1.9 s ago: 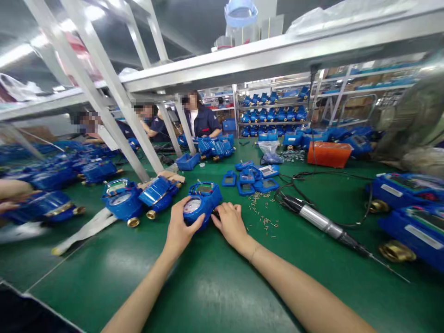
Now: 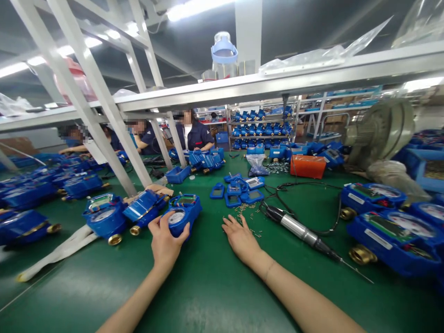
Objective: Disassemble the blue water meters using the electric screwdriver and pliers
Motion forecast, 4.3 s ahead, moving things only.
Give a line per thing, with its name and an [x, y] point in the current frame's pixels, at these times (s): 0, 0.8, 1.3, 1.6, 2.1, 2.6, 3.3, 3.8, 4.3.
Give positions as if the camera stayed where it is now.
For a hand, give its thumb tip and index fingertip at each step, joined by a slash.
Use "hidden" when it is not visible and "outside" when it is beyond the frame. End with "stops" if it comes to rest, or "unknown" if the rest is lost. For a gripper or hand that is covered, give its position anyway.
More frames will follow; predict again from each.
blue water meter with open circuit compartment: [183, 213] [173, 194] stops
left hand: [187, 222]/[173, 213] [179, 199]/[166, 192] [183, 203]/[172, 192] [206, 218]/[201, 208] [243, 206]/[240, 201] [211, 183]/[206, 181] [212, 168]/[206, 158] unknown
right hand: [230, 232]/[221, 226] [243, 236]/[240, 220] [228, 260]/[217, 242] [228, 234]/[222, 221] [248, 217]/[241, 206] [230, 237]/[224, 233] [228, 234]/[224, 231] [225, 229]/[221, 228] [224, 230]/[221, 229]

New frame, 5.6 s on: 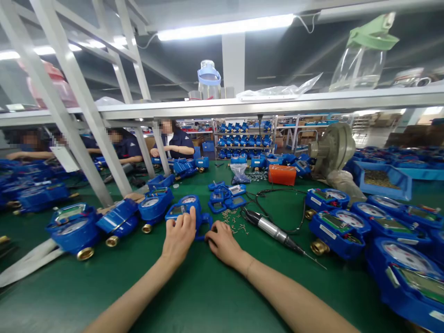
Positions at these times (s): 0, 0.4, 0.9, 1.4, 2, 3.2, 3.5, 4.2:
blue water meter with LCD display: [185, 215] [180, 231] [182, 237] [185, 240] [185, 249] [194, 255] stops
black and silver electric screwdriver: [272, 229] [272, 229] [272, 229] [272, 229] [272, 229] [266, 186] [240, 193] [234, 199]
blue plastic cover frame: [204, 228] [214, 221] stops
left hand: [191, 226]/[197, 209] [190, 247]/[196, 228] [180, 230]/[181, 216] [186, 210]/[190, 210] [175, 261]/[184, 229] [190, 239]/[199, 229] stops
right hand: [208, 240]/[207, 235] [210, 236]/[206, 226] [206, 236]/[203, 230] [202, 245]/[203, 230] [235, 221]/[232, 219] [247, 186]/[255, 179] [219, 200]/[226, 193] [208, 214]/[216, 210]

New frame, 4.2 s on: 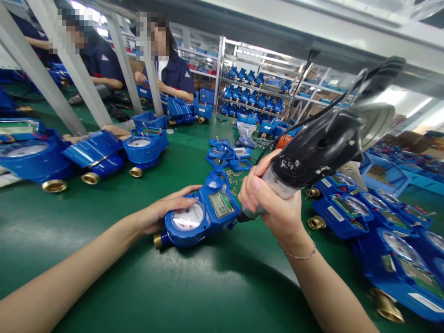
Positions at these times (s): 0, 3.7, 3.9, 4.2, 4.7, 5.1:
blue water meter with LCD display: [201, 215] hidden [196, 228] [208, 228] [206, 228] [196, 228]
black and silver electric screwdriver: [298, 166] hidden hidden hidden [240, 141] [223, 150]

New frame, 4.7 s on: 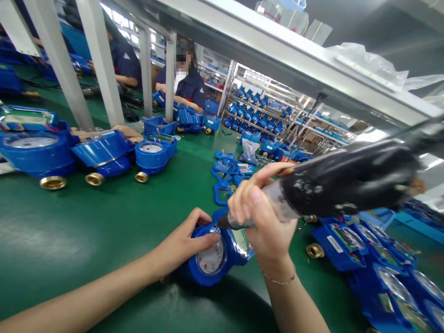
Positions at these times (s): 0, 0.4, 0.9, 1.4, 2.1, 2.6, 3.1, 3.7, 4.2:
blue water meter with LCD display: [216, 250] [207, 249] [204, 251] [210, 253] [215, 254] [214, 255] [217, 255] [217, 255] [220, 247]
black and silver electric screwdriver: [305, 192] [256, 183] [224, 168] [199, 164] [247, 173] [236, 171] [244, 178] [237, 174] [250, 161]
left hand: [220, 232]/[212, 225] [217, 226]/[209, 223] [208, 223]/[203, 211] [213, 226]/[210, 218] [217, 243]/[206, 229] [219, 247]/[204, 231] [218, 247]/[204, 234] [217, 250]/[206, 229] [215, 250]/[202, 236]
right hand: [247, 187]/[261, 179] [218, 184]/[232, 177] [189, 189]/[203, 168] [182, 187]/[187, 180] [213, 179]/[221, 165] [200, 183]/[209, 182] [205, 188]/[211, 177] [201, 185]/[210, 181] [229, 136]/[245, 150]

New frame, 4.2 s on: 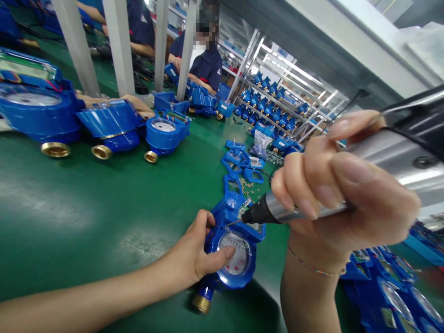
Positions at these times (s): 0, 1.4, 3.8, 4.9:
blue water meter with LCD display: [233, 244] [260, 262] [255, 274] [245, 256]
black and silver electric screwdriver: hidden [337, 322] outside [371, 236]
left hand: [230, 248]/[213, 229] [258, 303]/[244, 270] [258, 307]/[238, 266] [241, 240]/[224, 225]

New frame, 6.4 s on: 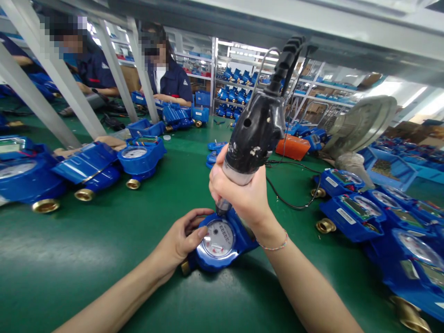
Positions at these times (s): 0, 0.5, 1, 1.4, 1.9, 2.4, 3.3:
black and silver electric screwdriver: [246, 157] [248, 158] [249, 157] [245, 156] [247, 157] [250, 159] [260, 160]
left hand: [212, 224]/[212, 213] [211, 224]/[211, 213] [210, 226]/[211, 213] [210, 227]/[210, 214] [210, 227]/[211, 214] [214, 221]/[215, 224] [220, 225]/[220, 233]

